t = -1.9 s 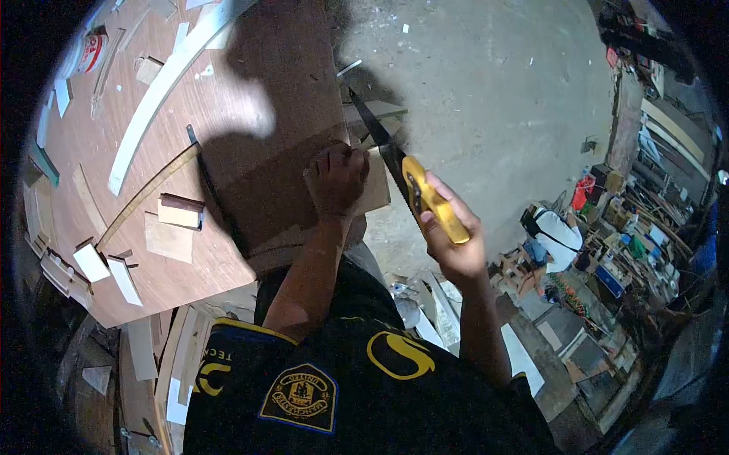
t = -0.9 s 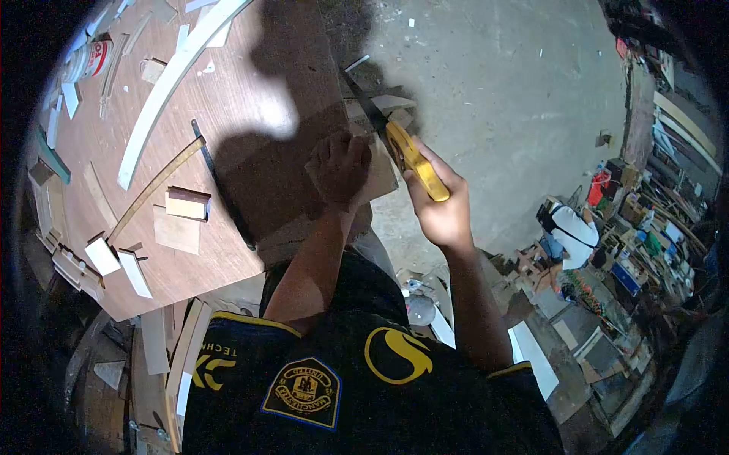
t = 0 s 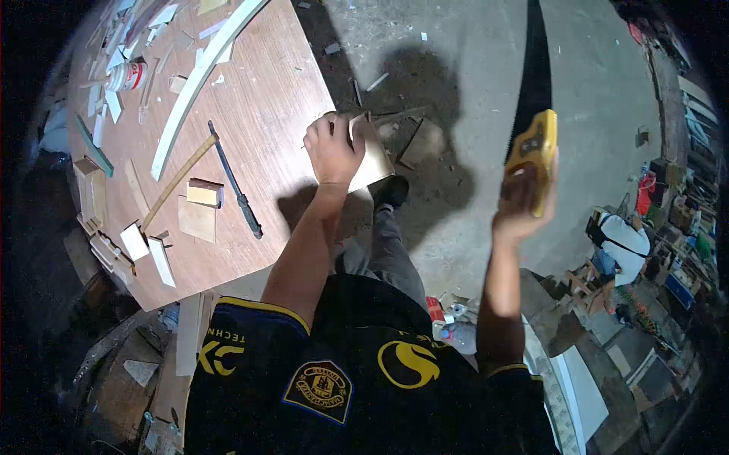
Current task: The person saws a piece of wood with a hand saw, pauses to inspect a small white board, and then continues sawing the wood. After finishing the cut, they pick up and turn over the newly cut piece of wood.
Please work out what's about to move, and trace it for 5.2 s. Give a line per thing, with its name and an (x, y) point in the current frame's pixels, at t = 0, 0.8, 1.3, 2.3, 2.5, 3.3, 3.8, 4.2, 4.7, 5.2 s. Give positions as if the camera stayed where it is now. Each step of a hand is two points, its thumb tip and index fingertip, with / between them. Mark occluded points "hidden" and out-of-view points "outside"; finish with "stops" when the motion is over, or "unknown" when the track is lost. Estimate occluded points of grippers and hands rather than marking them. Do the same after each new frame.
hand saw with yellow handle: (533, 123) (520, 211) (518, 208) (499, 192) (485, 183) (407, 134) (379, 119) (373, 110) (352, 91) (353, 95)
left hand: (356, 129)/(348, 119) (373, 132)/(367, 113) (371, 137)/(381, 124) (381, 143)/(368, 121) (388, 157)/(364, 119) (384, 177)/(355, 130) (385, 179)/(357, 124) stops
right hand: (538, 167)/(554, 151) (522, 249)/(531, 232) (519, 243)/(530, 226) (503, 232)/(514, 212) (494, 230)/(505, 203) (434, 158)/(428, 125) (412, 140)/(401, 109) (403, 145)/(394, 108) (381, 121)/(365, 93) (382, 121)/(365, 93)

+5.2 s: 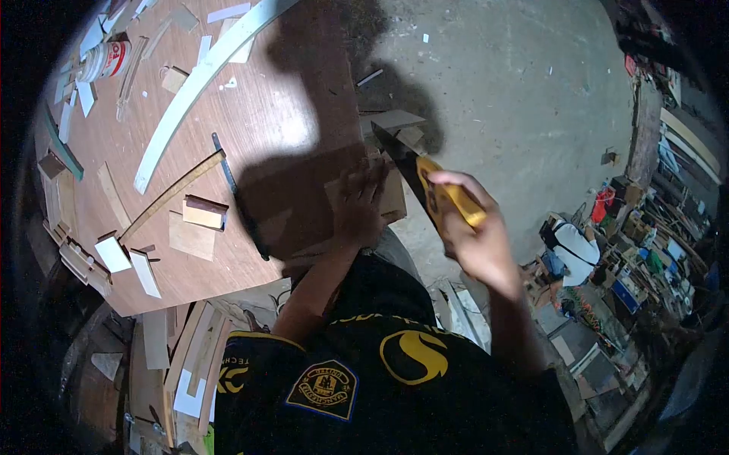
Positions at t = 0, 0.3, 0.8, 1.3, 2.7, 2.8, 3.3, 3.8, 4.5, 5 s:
hand saw with yellow handle: (423, 177) (420, 171) (409, 154) (409, 143) (417, 161) (415, 166) (426, 187) (417, 171) (410, 149) (522, 176)
left hand: (402, 216)/(386, 165) (403, 217)/(386, 165) (393, 199)/(385, 165) (387, 195)/(385, 167) (380, 194)/(383, 165) (381, 193)/(384, 165) (380, 193)/(385, 165) (378, 189)/(384, 166) (378, 188)/(383, 164) (383, 194)/(383, 169)
right hand: (447, 213)/(436, 182) (439, 197)/(427, 171) (408, 154)/(399, 138) (403, 126)/(391, 115) (404, 169)/(400, 162) (415, 180)/(411, 170) (441, 227)/(448, 195) (414, 196)/(412, 167) (413, 162)/(417, 150) (515, 201)/(522, 184)

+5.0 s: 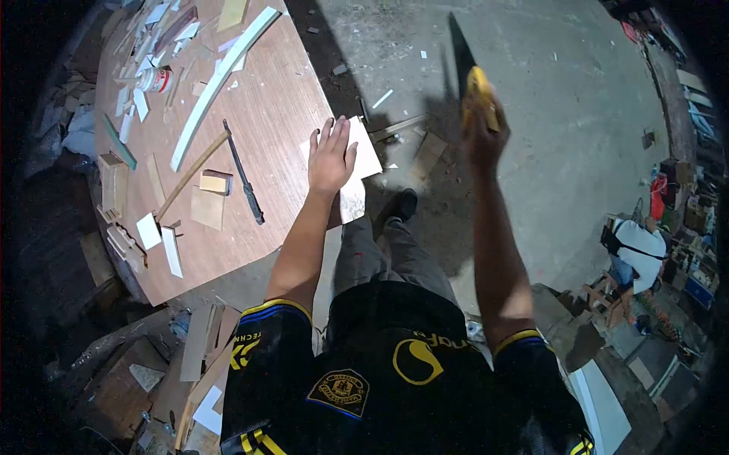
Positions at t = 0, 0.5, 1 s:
hand saw with yellow handle: (472, 77) (493, 213) (452, 139)
square pale plywood board: (353, 154) (350, 158) (278, 263)
left hand: (352, 144)/(345, 120) (359, 192)/(339, 140) (210, 298)/(283, 191)
right hand: (477, 104)/(481, 90) (497, 239)/(504, 222) (472, 205)/(477, 169)

